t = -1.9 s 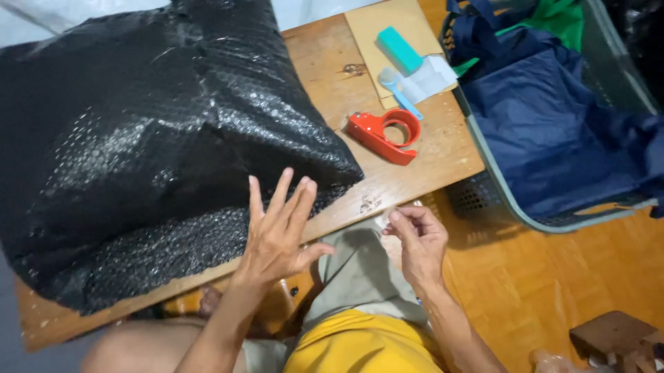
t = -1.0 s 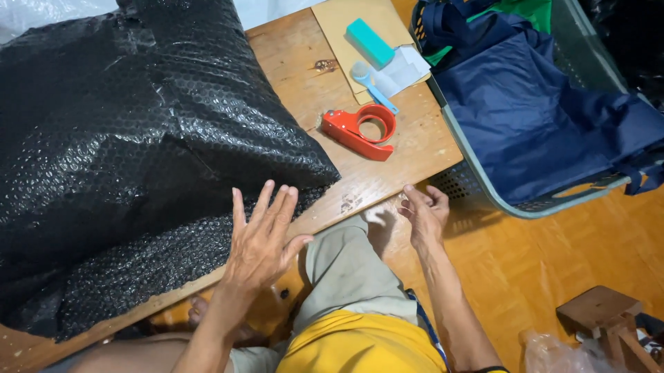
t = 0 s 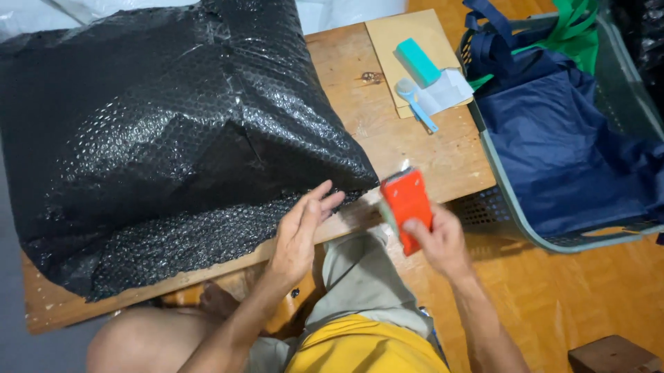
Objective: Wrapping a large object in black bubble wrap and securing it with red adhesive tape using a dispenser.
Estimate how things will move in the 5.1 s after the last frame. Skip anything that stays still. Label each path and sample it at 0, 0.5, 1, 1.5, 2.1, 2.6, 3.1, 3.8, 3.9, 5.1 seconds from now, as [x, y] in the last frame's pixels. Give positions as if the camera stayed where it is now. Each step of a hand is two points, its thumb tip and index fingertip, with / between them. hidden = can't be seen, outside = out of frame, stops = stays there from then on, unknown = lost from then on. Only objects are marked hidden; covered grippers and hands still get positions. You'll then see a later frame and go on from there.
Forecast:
red tape dispenser: [406, 207] [358, 251] [350, 256] [349, 250] [345, 253] [348, 255] [356, 250] [409, 150] [402, 144] [407, 148]
clear tape strip: hidden hidden hidden hidden hidden [324, 220] hidden hidden hidden [355, 221]
left hand: [311, 204]/[327, 182] [325, 211]/[331, 193] [323, 220]/[319, 200] [323, 216]/[314, 197] [317, 212]/[307, 193] [318, 213]/[306, 192] [338, 237]/[341, 220] [357, 253]/[347, 207] [333, 237]/[332, 192] [365, 295]/[330, 179]
right hand: [398, 225]/[404, 231] [361, 270]/[355, 251] [354, 275]/[349, 259] [344, 283]/[349, 256] [343, 285]/[350, 263] [345, 287]/[350, 264] [348, 273]/[355, 257] [389, 167]/[422, 156] [384, 160]/[411, 154] [371, 208]/[374, 209]

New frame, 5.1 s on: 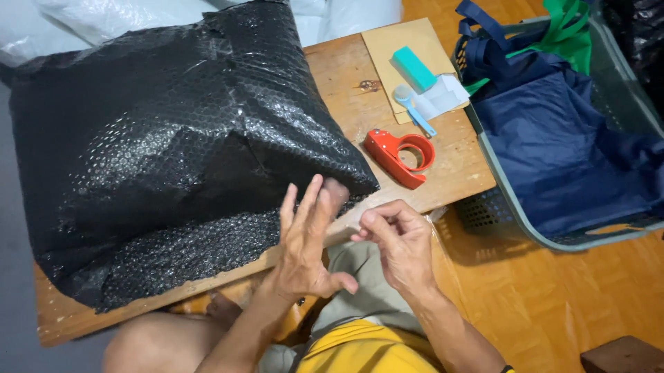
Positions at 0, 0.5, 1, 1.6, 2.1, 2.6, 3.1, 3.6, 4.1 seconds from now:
red tape dispenser: [399, 156] [399, 156] [399, 156] [400, 151] [411, 188] [359, 251] [351, 258] [351, 258] [341, 260]
clear tape strip: [351, 228] [475, 206] [467, 201] hidden hidden [436, 219] stops
left hand: [360, 301]/[323, 188] [360, 256]/[341, 187] [360, 244]/[348, 190] [360, 241]/[351, 193] [327, 222]/[324, 194] [286, 208]/[325, 201] [304, 216]/[306, 199] [325, 228]/[325, 218] [317, 225]/[310, 208]
right hand: [366, 214]/[369, 215] [483, 201]/[483, 206] [472, 193]/[472, 201] [390, 174]/[413, 153] [399, 198]/[419, 172] [362, 271]/[368, 231] [348, 290]/[359, 243] [346, 298]/[359, 244] [333, 298]/[344, 239]

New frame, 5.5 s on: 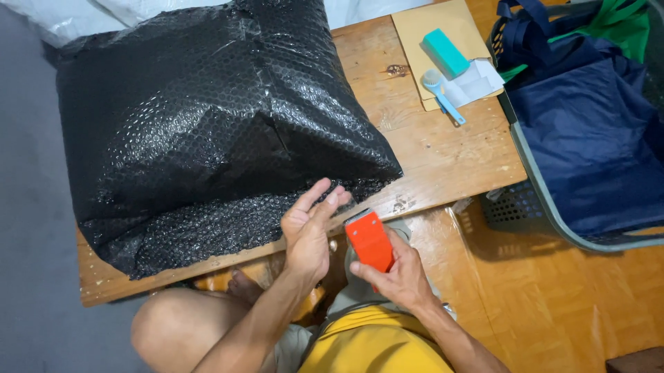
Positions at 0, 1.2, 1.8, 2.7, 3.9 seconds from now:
red tape dispenser: [369, 241] [382, 247] [428, 206] [415, 119] [415, 119]
clear tape strip: [348, 204] hidden hidden [371, 172] [519, 167]
left hand: [332, 202]/[327, 182] [368, 232]/[376, 221] [410, 281]/[417, 261] [283, 186]/[346, 160] [383, 235]/[351, 156]
right hand: [357, 269]/[363, 234] [366, 271]/[365, 245] [413, 228]/[425, 206] [409, 153]/[406, 141] [516, 168]/[528, 170]

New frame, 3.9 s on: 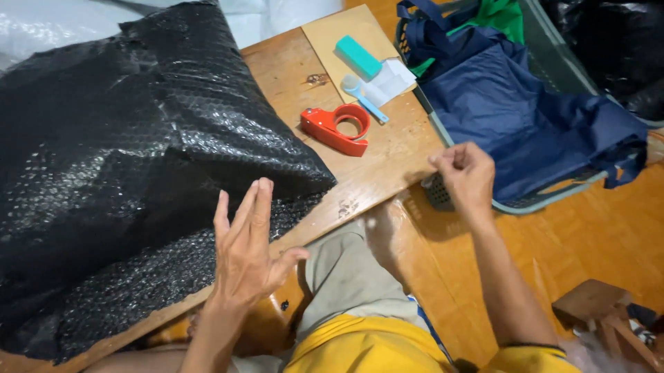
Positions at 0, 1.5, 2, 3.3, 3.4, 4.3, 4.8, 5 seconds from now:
clear tape strip: [434, 160] [455, 148] hidden [451, 156] stops
left hand: [314, 256]/[265, 183] [313, 241]/[290, 191] [214, 221]/[159, 180] [221, 195]/[230, 180] [221, 190]/[226, 175] [234, 196]/[236, 187] [240, 184]/[242, 163] [243, 185]/[242, 164]
right hand: [432, 160]/[442, 160] [457, 149]/[471, 149] [438, 150]/[457, 131] [240, 189]/[237, 180] [238, 191]/[235, 178] [242, 183]/[238, 173] [305, 167]/[341, 143] [313, 169]/[328, 140]

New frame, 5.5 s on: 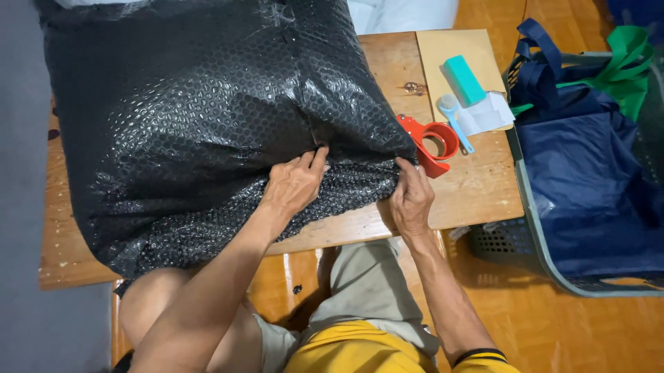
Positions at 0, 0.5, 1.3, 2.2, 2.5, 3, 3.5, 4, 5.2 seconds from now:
black bubble-wrapped package: [223, 122] [217, 122] [232, 110] [231, 109] [235, 110] [231, 114] [226, 118] [210, 125] [207, 120]
left hand: [322, 163]/[324, 146] [317, 167]/[322, 149] [263, 190]/[250, 183] [235, 199]/[218, 178] [236, 201]/[217, 177] [239, 197]/[219, 180] [243, 184]/[223, 181] [244, 179]/[222, 184] [214, 200]/[220, 190]
right hand: [405, 175]/[395, 161] [399, 188]/[384, 160] [309, 163]/[317, 144] [307, 166]/[318, 144] [306, 173]/[317, 144] [298, 173]/[308, 158] [264, 249]/[260, 233] [279, 225]/[271, 221] [327, 153]/[332, 156]

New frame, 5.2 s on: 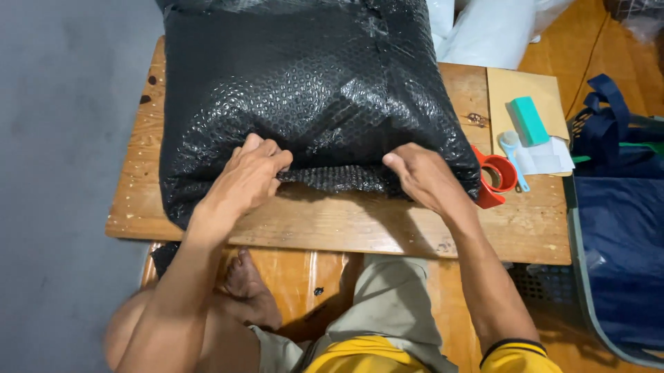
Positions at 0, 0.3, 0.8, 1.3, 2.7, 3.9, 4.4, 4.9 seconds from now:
black bubble-wrapped package: [309, 104] [309, 104] [307, 102] [305, 104] [304, 95] [303, 91] [313, 92] [314, 95]
left hand: [274, 183]/[282, 175] [276, 186]/[281, 180] [281, 193]/[278, 192] [281, 191]/[280, 190] [298, 163]/[284, 146] [273, 140]/[271, 137] [274, 138]/[273, 134] [269, 139]/[267, 137]
right hand: [390, 156]/[391, 161] [381, 169]/[380, 172] [367, 183]/[378, 167] [369, 180]/[385, 172] [297, 147]/[314, 153] [308, 183]/[304, 170] [311, 193]/[314, 159] [505, 272]/[488, 268]

